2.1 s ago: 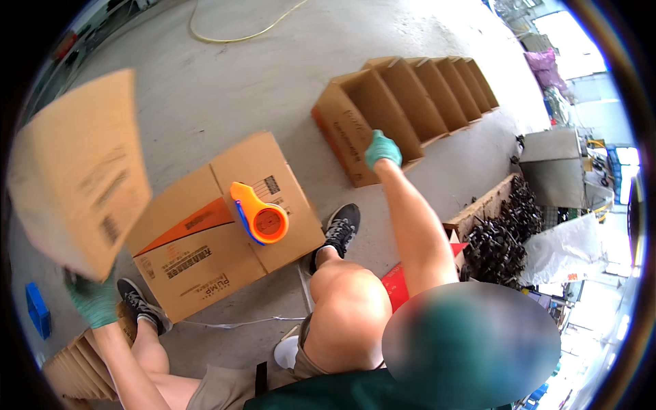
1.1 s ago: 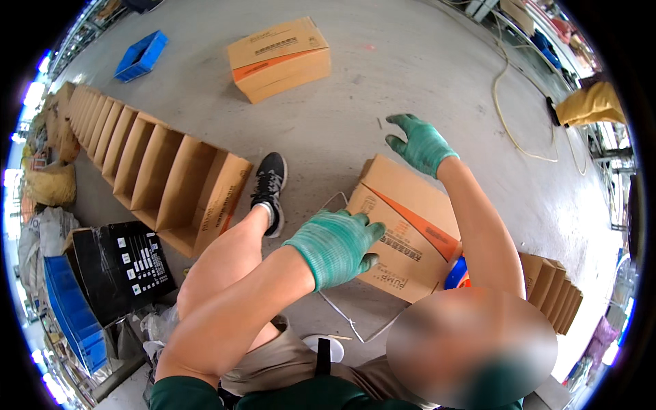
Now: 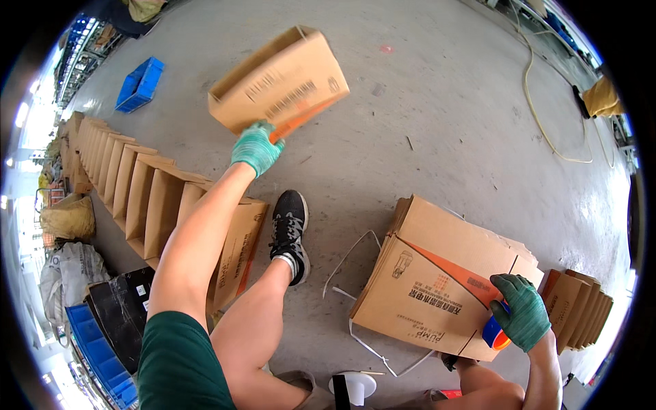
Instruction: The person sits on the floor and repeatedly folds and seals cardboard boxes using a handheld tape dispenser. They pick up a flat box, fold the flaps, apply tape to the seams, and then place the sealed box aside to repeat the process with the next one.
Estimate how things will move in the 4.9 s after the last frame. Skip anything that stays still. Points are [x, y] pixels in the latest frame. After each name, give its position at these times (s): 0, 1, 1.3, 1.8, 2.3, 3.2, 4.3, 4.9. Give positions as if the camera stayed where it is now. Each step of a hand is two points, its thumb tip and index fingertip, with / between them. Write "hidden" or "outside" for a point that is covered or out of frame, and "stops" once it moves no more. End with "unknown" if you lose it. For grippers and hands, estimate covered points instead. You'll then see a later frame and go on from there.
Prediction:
orange and blue tape dispenser: [497, 330] [506, 327] [509, 326] [509, 326] [509, 326] [509, 326] [508, 318] [510, 308]
brown cardboard box with orange stripe: [279, 84] [618, 298] [596, 251] [565, 185] [554, 179] [546, 312] [566, 321] [566, 321]
brown cardboard box with orange stripe: [443, 279] [443, 279] [443, 279] [443, 279] [443, 279] [443, 279] [439, 258] [446, 250]
left hand: [277, 141]/[265, 115] [572, 374]/[587, 366] [555, 355]/[573, 344] [418, 327]/[444, 301] [408, 339]/[426, 310] [416, 340]/[435, 316] [363, 251]/[363, 226] [380, 246]/[378, 229]

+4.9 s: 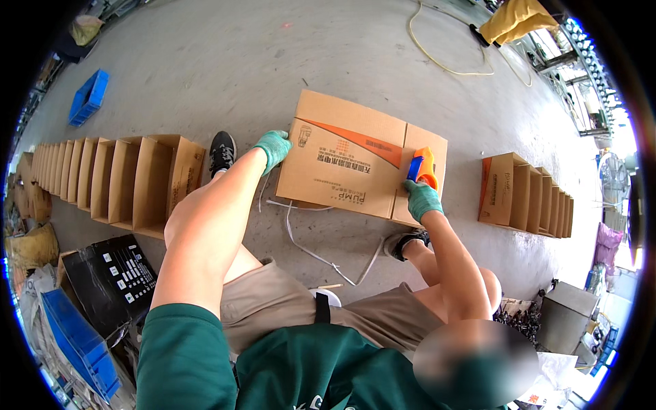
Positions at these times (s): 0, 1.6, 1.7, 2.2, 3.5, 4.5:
orange and blue tape dispenser: [422, 170] [413, 200] [428, 202] [428, 202] [428, 202] [469, 121]
brown cardboard box with orange stripe: [357, 157] [323, 118] [326, 115] [333, 115] [357, 138] [357, 139]
left hand: [288, 144]/[286, 137] [224, 107]/[227, 94] [229, 103]/[233, 89] [240, 123]/[240, 101] [288, 107]/[276, 75] [288, 109]/[277, 79]
right hand: [414, 193]/[406, 184] [409, 169]/[415, 165] [436, 129]/[447, 102] [444, 144]/[440, 131] [419, 141]/[421, 120] [483, 129]/[482, 108]

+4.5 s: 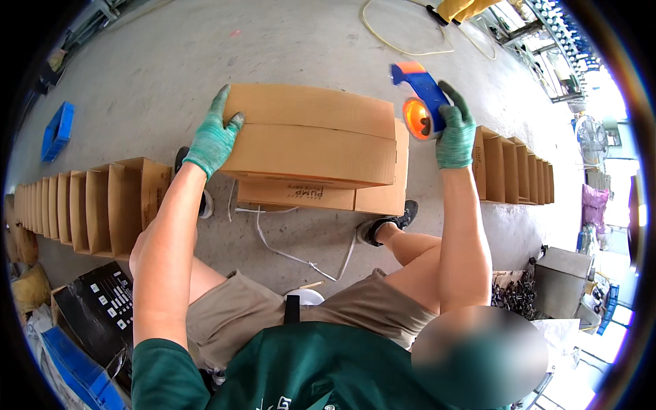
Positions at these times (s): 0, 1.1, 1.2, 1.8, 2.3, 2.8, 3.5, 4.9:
orange and blue tape dispenser: [420, 99] [352, 122] [347, 122] [321, 117] [322, 115] [458, 151] [400, 136] [390, 164]
brown cardboard box with orange stripe: [310, 135] [286, 135] [286, 135] [286, 135] [299, 139] [317, 129] [312, 130] [313, 71]
left hand: [240, 116]/[227, 88] [318, 115]/[333, 126] [311, 111]/[319, 123] [214, 116]/[223, 122] [246, 110]/[253, 95] [250, 109]/[249, 92] [257, 116]/[246, 92] [169, 95]/[194, 85]
right hand: [442, 106]/[439, 86] [380, 121]/[387, 126] [375, 124]/[385, 127] [341, 119]/[356, 118] [341, 118]/[354, 117] [467, 156]/[471, 152] [395, 156]/[391, 146] [463, 89]/[424, 73]

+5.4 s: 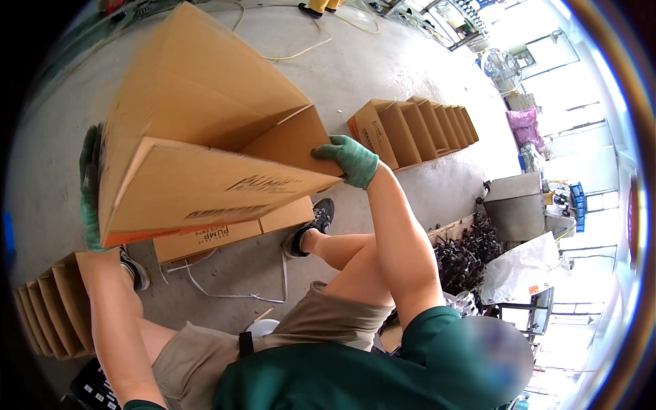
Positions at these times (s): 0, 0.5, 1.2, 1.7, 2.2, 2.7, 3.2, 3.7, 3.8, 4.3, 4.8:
orange and blue tape dispenser: [274, 176] [274, 176] [270, 169] [280, 161] [240, 217] stops
brown cardboard box with orange stripe: [210, 138] [346, 147] stops
brown cardboard box with orange stripe: [234, 232] [234, 232] [215, 193] [184, 188] [146, 178] [146, 185] [150, 188] [167, 167] [164, 165] [176, 172] [181, 187]
left hand: [77, 161]/[95, 130] [121, 154]/[131, 143] [154, 217]/[149, 208] [119, 200]/[117, 197] [81, 211]/[78, 196] [88, 216]/[85, 202] [90, 216]/[85, 203] [136, 217]/[123, 198] [128, 218]/[114, 185] [134, 193]/[112, 175] [125, 191]/[109, 173]
right hand: [317, 163]/[312, 146] [392, 168]/[389, 174] [276, 197]/[264, 183] [273, 180]/[273, 174] [237, 141]/[229, 107] [240, 141]/[239, 100] [247, 137]/[239, 117] [231, 168]/[214, 162] [236, 162]/[219, 153] [251, 98]/[257, 95] [246, 154]/[233, 135]

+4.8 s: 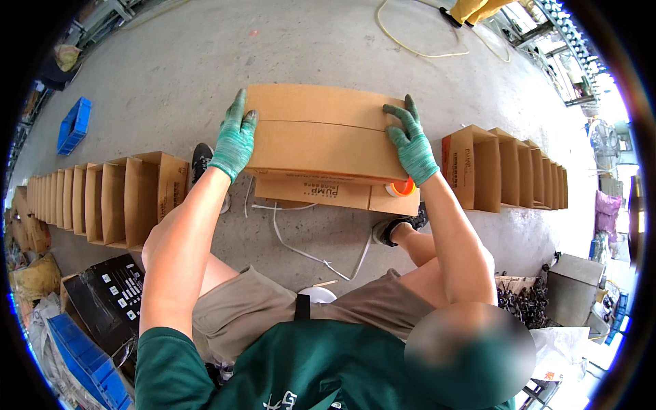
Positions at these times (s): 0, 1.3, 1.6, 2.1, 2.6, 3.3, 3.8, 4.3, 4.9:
orange and blue tape dispenser: [401, 188] [351, 116] [362, 121] [362, 120] [362, 121] [331, 118] [333, 117] [473, 154] [422, 144]
left hand: [256, 113]/[242, 91] [256, 119]/[243, 94] [288, 113]/[284, 111] [311, 103]/[341, 125] [323, 117]/[336, 120] [235, 122]/[240, 127] [261, 111]/[267, 98] [264, 113]/[262, 94] [274, 117]/[265, 93]
right hand: [392, 131]/[387, 109] [377, 95]/[372, 97] [387, 110]/[394, 123] [385, 113]/[393, 124] [386, 121]/[389, 125] [349, 118]/[368, 118] [348, 117]/[364, 117] [482, 155]/[488, 154] [417, 141]/[431, 142]

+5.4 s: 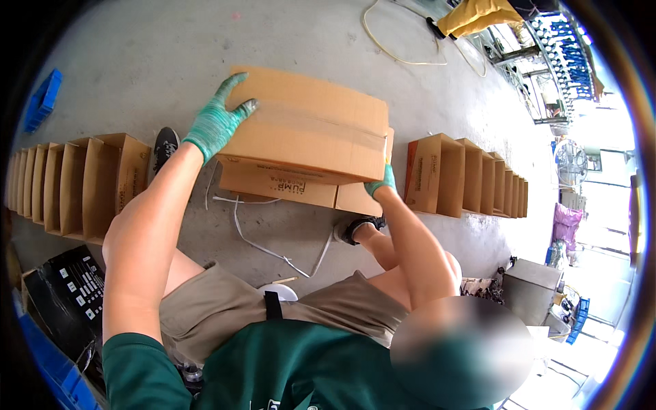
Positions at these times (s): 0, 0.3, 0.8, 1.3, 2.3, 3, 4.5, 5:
orange and blue tape dispenser: [387, 161] [385, 161] [379, 160] [374, 160] [374, 160] [374, 160] [370, 148] [383, 161]
brown cardboard box with orange stripe: [305, 125] [302, 125] [300, 125] [320, 81] [441, 147] [417, 165] [451, 171] [451, 171]
brown cardboard box with orange stripe: [302, 189] [302, 189] [302, 189] [302, 189] [302, 189] [302, 189] [300, 147] [265, 101]
left hand: [255, 103]/[247, 77] [259, 100]/[251, 75] [236, 91]/[230, 87] [154, 72]/[186, 53] [225, 41]/[236, 33] [260, 81]/[262, 75] [241, 132]/[237, 125] [157, 98]/[156, 84]
right hand: [364, 162]/[368, 152] [413, 137]/[413, 131] [352, 103]/[368, 83] [479, 111]/[442, 95] [447, 198]/[445, 195] [400, 192]/[400, 179] [358, 171]/[353, 162] [358, 173]/[361, 161]

